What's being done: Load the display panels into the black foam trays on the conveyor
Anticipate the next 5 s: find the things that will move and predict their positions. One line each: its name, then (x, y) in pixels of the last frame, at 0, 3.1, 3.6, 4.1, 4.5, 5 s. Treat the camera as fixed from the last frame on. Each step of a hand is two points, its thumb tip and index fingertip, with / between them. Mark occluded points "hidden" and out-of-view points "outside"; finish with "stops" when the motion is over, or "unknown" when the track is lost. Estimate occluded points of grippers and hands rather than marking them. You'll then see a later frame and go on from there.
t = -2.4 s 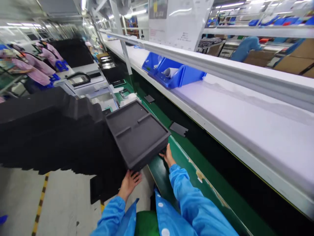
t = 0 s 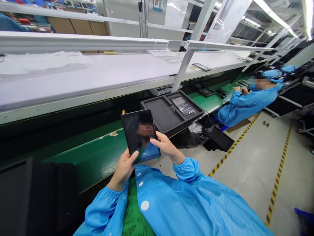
display panel: (141, 136) hidden (183, 105) stops
display panel: hidden hidden (104, 134) (169, 112) (163, 114) (161, 113)
right hand: (150, 141)/(147, 137) (36, 140)/(35, 140) (118, 132)/(120, 131) (174, 111)/(173, 112) (172, 113)/(170, 109) (171, 121)/(169, 117)

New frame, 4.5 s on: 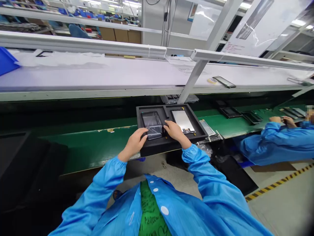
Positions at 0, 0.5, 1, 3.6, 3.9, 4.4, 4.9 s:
display panel: hidden hidden hidden (27, 112) (50, 114) (93, 137) (140, 121)
left hand: (146, 136)/(149, 131) (155, 131)/(151, 124) (150, 133)/(150, 126) outside outside (91, 148)/(98, 138) (142, 122)/(137, 117)
right hand: (165, 126)/(165, 121) (160, 135)/(160, 129) (161, 133)/(162, 126) (42, 114)/(47, 114) (70, 119)/(77, 120) (115, 154)/(113, 148) (168, 132)/(165, 125)

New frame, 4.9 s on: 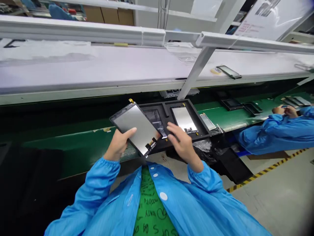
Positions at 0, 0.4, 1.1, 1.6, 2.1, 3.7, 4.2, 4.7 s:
display panel: (136, 128) (156, 124) (152, 123) stops
left hand: (138, 128)/(133, 119) (151, 118)/(141, 114) (150, 125)/(143, 118) (149, 129)/(143, 122) (131, 145)/(132, 142) (106, 148)/(103, 137) (150, 139)/(153, 134) (152, 139)/(154, 134)
right hand: (169, 137)/(166, 128) (160, 124)/(162, 114) (158, 127)/(155, 122) (156, 133)/(156, 127) (153, 162)/(146, 163) (129, 156)/(122, 150) (152, 148)/(149, 143) (160, 138)/(163, 137)

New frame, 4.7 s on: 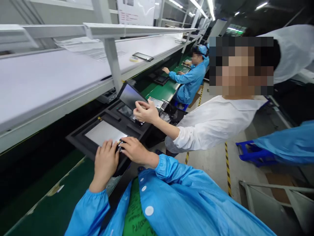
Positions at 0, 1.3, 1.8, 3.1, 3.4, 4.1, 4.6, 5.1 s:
display panel: hidden hidden hidden hidden outside outside outside (126, 139)
left hand: (118, 150)/(117, 143) (108, 160)/(110, 153) (98, 172)/(98, 164) unknown
right hand: (123, 144)/(126, 140) (119, 143)/(117, 139) (119, 154)/(113, 151) outside outside outside outside/(60, 231) (141, 128)/(140, 119)

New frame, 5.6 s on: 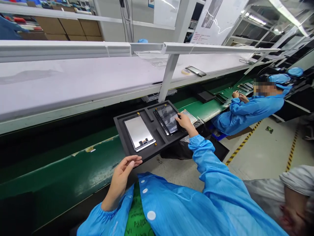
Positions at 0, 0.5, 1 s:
display panel: (168, 119) (158, 118) hidden
left hand: (134, 160)/(137, 157) (92, 187)/(99, 181) outside
right hand: (175, 118)/(177, 114) (165, 123)/(171, 116) (58, 174)/(57, 163)

